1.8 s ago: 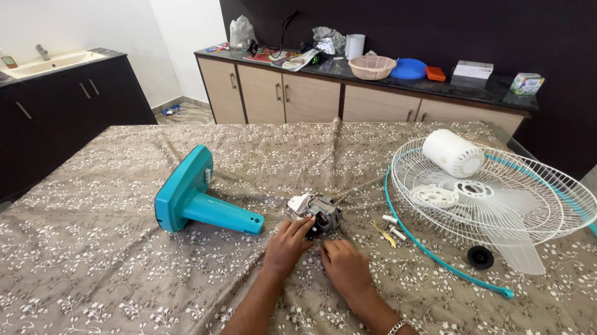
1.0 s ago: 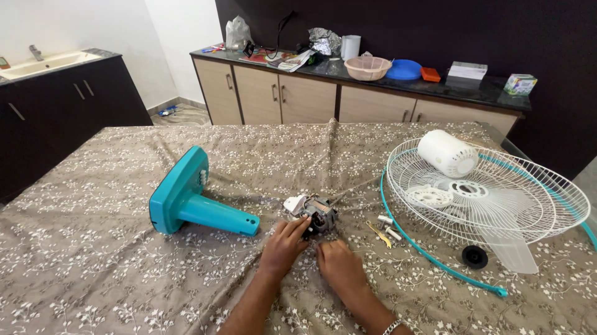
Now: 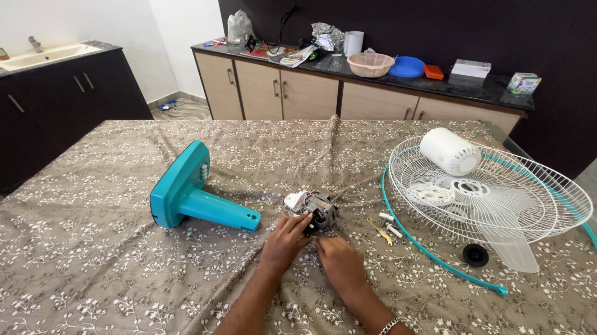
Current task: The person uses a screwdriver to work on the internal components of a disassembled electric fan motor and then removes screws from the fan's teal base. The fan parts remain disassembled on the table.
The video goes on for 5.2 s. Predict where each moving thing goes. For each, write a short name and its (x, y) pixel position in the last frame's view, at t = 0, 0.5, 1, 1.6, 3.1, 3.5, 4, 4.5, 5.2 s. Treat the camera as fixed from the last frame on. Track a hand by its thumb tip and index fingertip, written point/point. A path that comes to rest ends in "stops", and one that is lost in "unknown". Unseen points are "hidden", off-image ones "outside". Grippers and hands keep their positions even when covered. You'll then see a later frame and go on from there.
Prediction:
green-handled screwdriver: (316, 239) (317, 239) (316, 239) (321, 239) (321, 245) (320, 242) (315, 243) (331, 235) (343, 230)
black plastic gearbox cover: (311, 227) (311, 227) (311, 227) (311, 227) (311, 227) (311, 227) (311, 227) (314, 227) (327, 222)
right hand: (317, 246)/(322, 245) (318, 244)/(325, 252) (318, 244)/(325, 247) (318, 243)/(325, 244) (315, 243)/(317, 241) (316, 242)/(323, 244) (312, 246)/(319, 235) (316, 239)/(318, 238) (328, 228)/(329, 230)

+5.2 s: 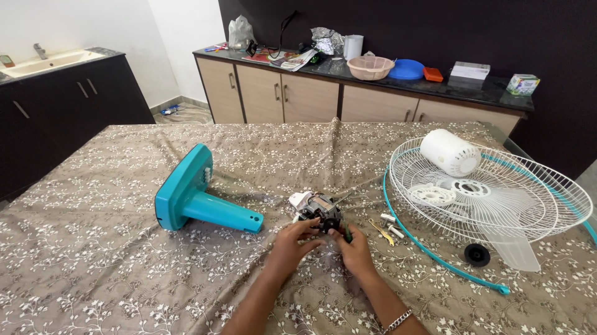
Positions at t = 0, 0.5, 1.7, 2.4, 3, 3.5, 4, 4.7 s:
green-handled screwdriver: (345, 232) (345, 234) (341, 235) (342, 234) (347, 231) (343, 236) (376, 226) (371, 231)
black plastic gearbox cover: (329, 223) (331, 226) (327, 226) (327, 226) (327, 246) stops
left hand: (321, 244)/(317, 221) (321, 241)/(322, 227) (321, 237)/(318, 234) (321, 237)/(318, 235) (318, 234)/(314, 231) (325, 236)/(323, 231) (331, 249)/(330, 240) (327, 243)/(327, 236)
right hand: (330, 230)/(331, 231) (330, 231)/(332, 235) (327, 233)/(332, 238) (330, 231)/(335, 235) (332, 231)/(334, 226) (331, 233)/(327, 232) (369, 230)/(373, 228) (367, 236)/(371, 231)

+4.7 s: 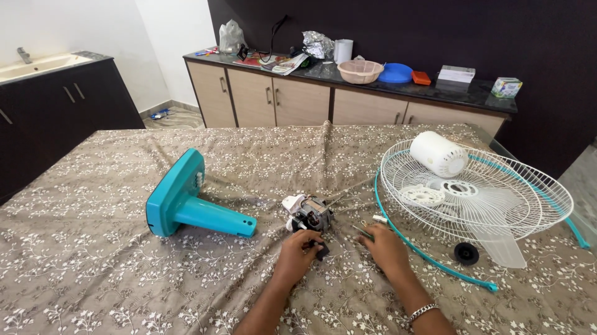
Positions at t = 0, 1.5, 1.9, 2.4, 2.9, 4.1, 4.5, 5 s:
green-handled screwdriver: (364, 234) (366, 224) (368, 218) (363, 220) (330, 231) (310, 225) (312, 226) (322, 231)
black plastic gearbox cover: (321, 251) (348, 214) (364, 218) stops
left hand: (320, 247)/(320, 239) (301, 230)/(294, 230) (301, 231)/(287, 221) (300, 232)/(289, 218) (294, 227)/(294, 223) (298, 233)/(291, 218) (297, 233)/(292, 217) (296, 230)/(297, 218)
right hand: (360, 239)/(364, 233) (355, 226)/(357, 221) (367, 222)/(369, 218) (363, 229)/(368, 222) (333, 225)/(327, 227) (300, 229)/(304, 223) (303, 234)/(308, 223) (312, 232)/(310, 229)

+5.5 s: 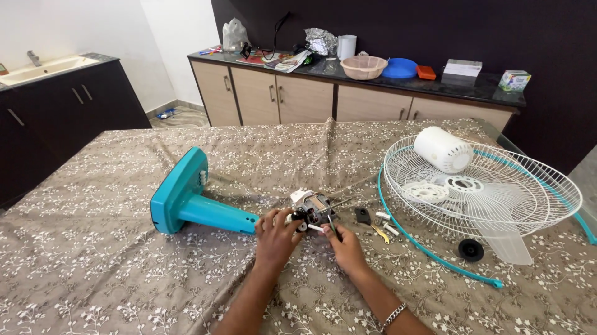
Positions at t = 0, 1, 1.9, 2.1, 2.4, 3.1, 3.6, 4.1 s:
green-handled screwdriver: (335, 231) (336, 237) (336, 236) (336, 236) (338, 238) (334, 238) (378, 198) (374, 206)
white plastic gear shaft: (315, 228) (314, 227) (316, 229) (316, 232) (313, 234) (317, 235) (370, 195) (372, 205)
left hand: (302, 237)/(299, 223) (306, 227)/(305, 219) (310, 231)/(311, 229) (312, 233)/(309, 220) (310, 234)/(304, 221) (294, 220)/(296, 222) (282, 218)/(290, 221) (279, 218)/(284, 219)
right hand: (326, 228)/(320, 227) (323, 233)/(323, 232) (326, 234)/(324, 233) (329, 231)/(326, 244) (324, 239)/(325, 223) (316, 245)/(319, 235) (366, 204)/(372, 189) (369, 215)/(373, 197)

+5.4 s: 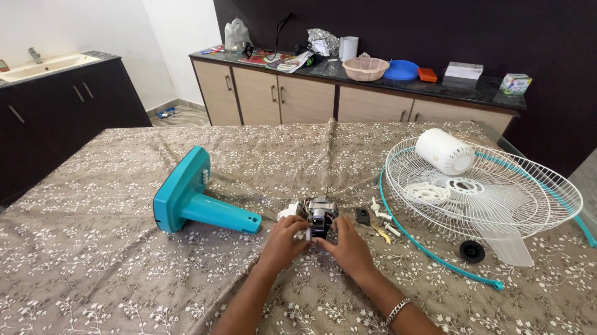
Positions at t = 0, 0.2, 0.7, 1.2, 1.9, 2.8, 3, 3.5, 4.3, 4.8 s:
green-handled screwdriver: (336, 230) (334, 230) (342, 233) (347, 232) (356, 227) (356, 235) (350, 230) (353, 227) (344, 235) (342, 234)
left hand: (310, 243)/(310, 226) (314, 241)/(308, 228) (303, 240)/(288, 205) (307, 230)/(290, 211) (324, 244)/(325, 210) (319, 230)/(311, 205) (315, 229)/(307, 208) (327, 234)/(316, 215) (329, 242)/(324, 223) (329, 243)/(324, 223)
right hand: (315, 241)/(335, 231) (320, 237)/(334, 235) (328, 237)/(341, 237) (331, 233)/(347, 235) (339, 228)/(351, 230) (346, 234)/(352, 213) (343, 231)/(346, 223) (345, 231)/(347, 222) (337, 237)/(344, 228) (336, 238)/(344, 231)

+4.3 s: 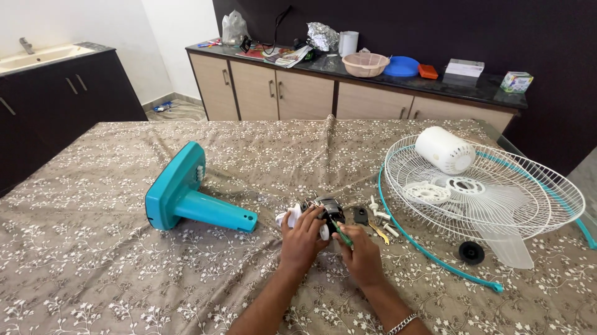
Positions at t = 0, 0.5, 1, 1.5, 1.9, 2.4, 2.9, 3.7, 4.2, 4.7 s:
green-handled screwdriver: (342, 235) (341, 234) (342, 234) (341, 234) (335, 226) (329, 225) (333, 226) stops
left hand: (327, 242)/(323, 223) (327, 243)/(323, 223) (328, 235)/(323, 222) (330, 239)/(326, 212) stops
right hand: (335, 237)/(343, 229) (335, 238)/(342, 231) (337, 237)/(342, 228) (337, 238)/(341, 230) (331, 240)/(331, 228) (332, 245)/(322, 236) (332, 241)/(330, 234) stops

